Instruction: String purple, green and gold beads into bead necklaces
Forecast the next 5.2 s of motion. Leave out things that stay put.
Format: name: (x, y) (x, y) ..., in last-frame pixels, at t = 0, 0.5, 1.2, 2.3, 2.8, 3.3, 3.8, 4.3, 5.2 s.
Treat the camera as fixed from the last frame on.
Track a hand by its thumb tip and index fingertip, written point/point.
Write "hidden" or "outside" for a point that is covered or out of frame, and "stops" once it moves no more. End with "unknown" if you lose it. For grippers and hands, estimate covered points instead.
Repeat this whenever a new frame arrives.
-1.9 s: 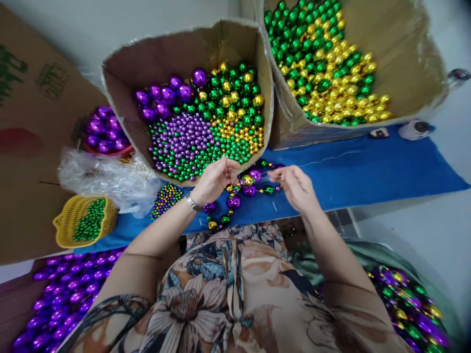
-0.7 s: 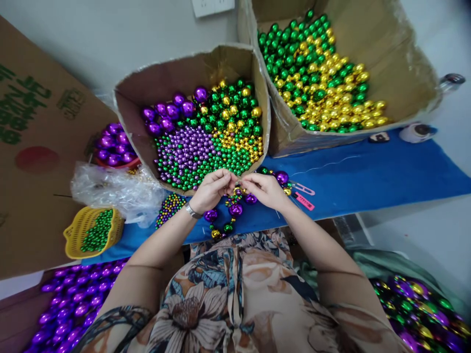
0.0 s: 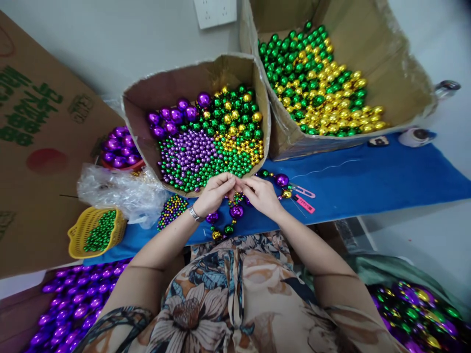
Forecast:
purple, green and gold bead necklace: (238, 204) (241, 201) (242, 200) (246, 201) (250, 204) (253, 204) (251, 207) stops
light pink thread snips: (304, 191) (304, 191) (304, 191) (304, 191) (304, 191) (305, 183) (257, 193) (306, 189) (312, 197)
hot pink lighter: (305, 204) (305, 204) (305, 204) (305, 204) (305, 204) (305, 204) (305, 204) (305, 204) (277, 195)
left hand: (237, 179)/(240, 185) (237, 178)/(241, 182) (235, 177)/(230, 187) (253, 202)/(247, 195) (251, 197)/(250, 190) (252, 198)/(253, 185) (253, 202)/(256, 186) (247, 200)/(250, 181) (253, 203)/(257, 180)
right hand: (241, 185)/(238, 188) (254, 186)/(249, 188) (272, 179)/(277, 190) (248, 167)/(241, 175) (280, 171)/(274, 172) (307, 185)/(302, 182) (258, 197)/(251, 194) (307, 189)/(310, 186) (254, 189)/(257, 194)

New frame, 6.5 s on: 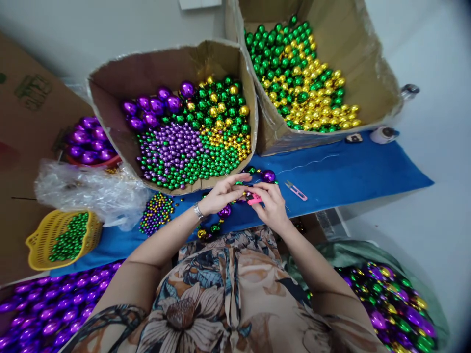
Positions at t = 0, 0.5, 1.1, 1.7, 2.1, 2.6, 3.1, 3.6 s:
purple, green and gold bead necklace: (233, 204) (237, 202) (235, 197) (227, 188) (226, 173) (190, 115) (211, 72) (243, 6)
hot pink lighter: (255, 200) (255, 203) (268, 204) stops
left hand: (244, 193)/(250, 176) (245, 187)/(245, 173) (266, 130)/(257, 74) unknown
right hand: (252, 198)/(248, 188) (257, 199)/(252, 190) (255, 190)/(258, 172) (327, 29)/(290, 74) unknown

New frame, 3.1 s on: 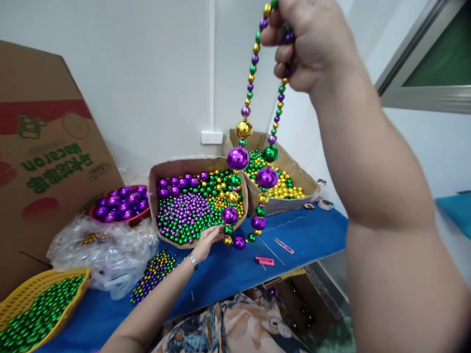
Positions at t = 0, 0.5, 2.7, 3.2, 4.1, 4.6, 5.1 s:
purple, green and gold bead necklace: (249, 173) (256, 165) outside outside outside hidden hidden
left hand: (221, 229)/(225, 227) (237, 247)/(234, 236) (298, 296)/(292, 297) (321, 318)/(316, 322) (309, 319)/(304, 313) (304, 336)/(311, 334) (252, 256)/(249, 252)

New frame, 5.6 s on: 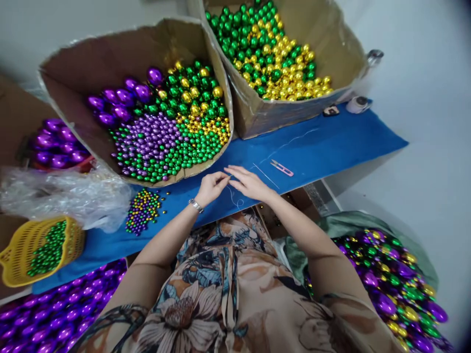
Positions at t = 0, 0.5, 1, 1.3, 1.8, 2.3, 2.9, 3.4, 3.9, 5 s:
long white thread: (254, 167) (239, 160) (243, 160) (247, 159) (250, 159) (250, 159) (249, 161) (238, 164) (225, 165) (225, 166)
long beading needle: (266, 176) (266, 176) (266, 176) (266, 176) (257, 167) (229, 175) (177, 189) (180, 198) (188, 208) (189, 209)
left hand: (229, 178)/(229, 181) (189, 189)/(190, 193) (203, 180)/(204, 184) (219, 185)/(219, 181) (270, 180)/(268, 182) (274, 171)/(274, 175) (169, 194)/(169, 190) (175, 205)/(176, 205) (179, 210)/(179, 210) (177, 212)/(181, 210)
right hand: (233, 180)/(228, 174) (275, 138)/(276, 143) (250, 175)/(247, 174) (266, 178)/(264, 179) (295, 190)/(293, 186) (306, 205)/(302, 203) (203, 190)/(196, 190) (193, 192)/(193, 193) (176, 201)/(178, 202) (173, 204)/(175, 203)

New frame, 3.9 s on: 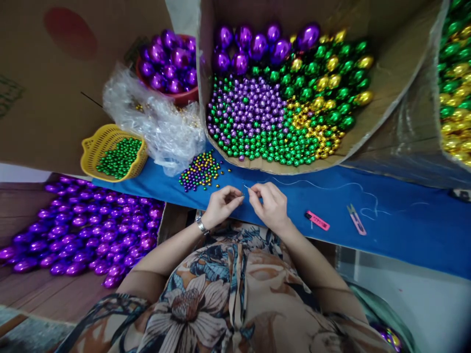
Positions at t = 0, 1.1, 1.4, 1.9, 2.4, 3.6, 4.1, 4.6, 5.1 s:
long white thread: (322, 187) (321, 189) (316, 185) (286, 190) (309, 211) (303, 210) (307, 208) stops
long beading needle: (242, 195) (242, 197) (240, 196) (236, 191) (234, 190) (227, 185) stops
left hand: (244, 199)/(241, 196) (241, 200)/(243, 198) (238, 200)/(243, 198) (236, 195)/(238, 194) (197, 174)/(192, 174) (170, 104)/(170, 102) unknown
right hand: (251, 191)/(251, 193) (247, 192)/(245, 191) (248, 192)/(246, 195) (296, 184)/(296, 169) (254, 195)/(251, 192) (245, 191)/(243, 188) stops

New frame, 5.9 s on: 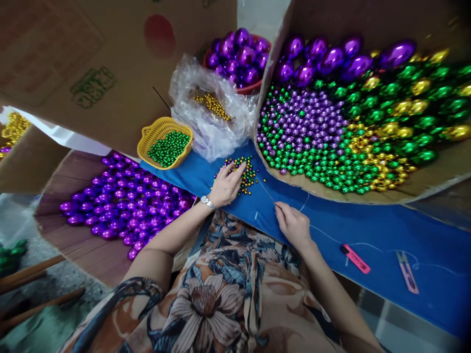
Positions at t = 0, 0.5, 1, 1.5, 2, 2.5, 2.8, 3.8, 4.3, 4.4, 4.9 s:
long white thread: (350, 244) (338, 238) (327, 232) (322, 229) stops
long beading needle: (267, 192) (256, 209) (254, 209) (248, 197) (249, 199) (248, 197) (245, 195) (244, 199) (243, 194) stops
left hand: (241, 182)/(246, 165) (253, 200)/(254, 200) (251, 207)/(251, 209) (238, 209)/(239, 204) (242, 200)/(246, 192) (243, 204)/(247, 197) (236, 201)/(241, 193) (236, 205)/(241, 198) (237, 200)/(239, 191) stops
right hand: (277, 209)/(275, 204) (263, 214)/(260, 210) (255, 214)/(255, 208) (254, 212)/(250, 201) (255, 212)/(250, 202) (254, 210)/(249, 197) (254, 211)/(248, 200) (251, 213)/(245, 201) (250, 209)/(245, 197) stops

